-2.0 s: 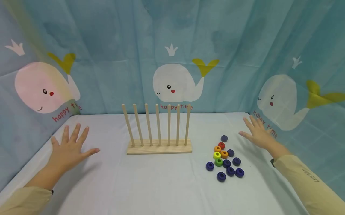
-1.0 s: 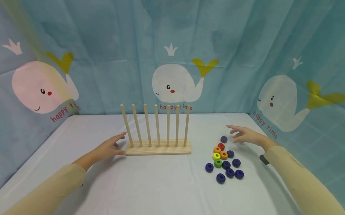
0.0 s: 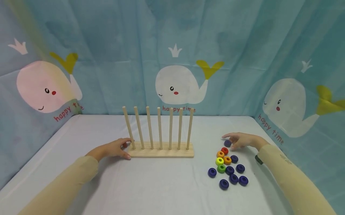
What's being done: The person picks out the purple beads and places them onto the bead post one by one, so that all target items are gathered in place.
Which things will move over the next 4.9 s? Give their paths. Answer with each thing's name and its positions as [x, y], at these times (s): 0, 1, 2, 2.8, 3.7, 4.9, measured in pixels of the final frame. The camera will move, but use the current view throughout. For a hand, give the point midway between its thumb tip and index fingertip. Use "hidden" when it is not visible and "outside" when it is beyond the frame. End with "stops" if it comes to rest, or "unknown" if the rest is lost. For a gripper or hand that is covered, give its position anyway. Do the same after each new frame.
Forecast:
purple wooden bead: [227, 143] [228, 143] [228, 141] [227, 131] [223, 125] [216, 115]
right hand: [224, 145] [223, 147] [224, 145] [223, 133] [219, 126] [211, 116]

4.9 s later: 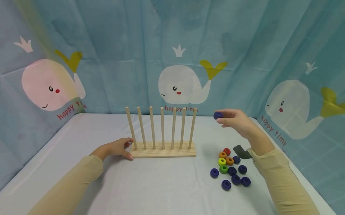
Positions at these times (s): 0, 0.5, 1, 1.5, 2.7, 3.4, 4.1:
purple wooden bead: [218, 115] [213, 112] [208, 110] [204, 108] [197, 106] [196, 109] [190, 147]
right hand: [213, 117] [209, 114] [204, 111] [200, 108] [191, 107] [190, 110] [191, 111]

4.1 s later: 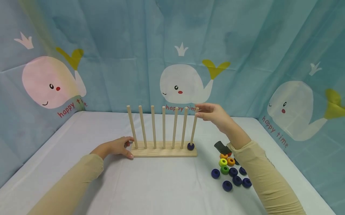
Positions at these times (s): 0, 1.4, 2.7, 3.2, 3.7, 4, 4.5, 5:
right hand: [193, 111] [210, 115] [229, 132] [236, 144] [237, 155] [239, 159] [237, 162] [235, 162]

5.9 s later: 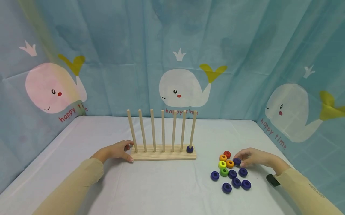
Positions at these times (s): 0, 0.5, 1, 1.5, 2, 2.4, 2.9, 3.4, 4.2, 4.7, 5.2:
purple wooden bead: [237, 161] [237, 159] [237, 158] [237, 151] [237, 145] [236, 140] [232, 134] [229, 130] [224, 124] [222, 121] [220, 118]
right hand: [235, 164] [235, 162] [235, 160] [235, 154] [235, 147] [234, 141] [231, 135] [228, 130] [224, 124] [222, 122] [219, 120]

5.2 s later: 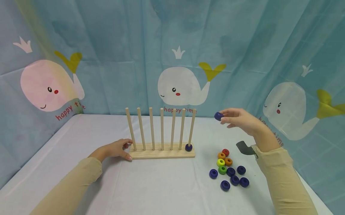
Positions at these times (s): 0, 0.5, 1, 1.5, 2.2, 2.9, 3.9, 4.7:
purple wooden bead: [219, 116] [215, 113] [212, 112] [206, 109] [199, 107] [196, 108] [189, 144] [189, 144]
right hand: [218, 118] [214, 115] [210, 113] [204, 111] [197, 109] [194, 108] [194, 111] [202, 112]

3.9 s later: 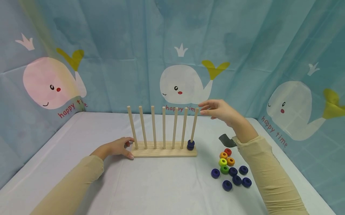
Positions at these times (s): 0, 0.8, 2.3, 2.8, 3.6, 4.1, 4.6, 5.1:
right hand: [197, 110] [205, 111] [228, 133] [236, 140] [241, 152] [244, 160] [242, 169] [241, 173]

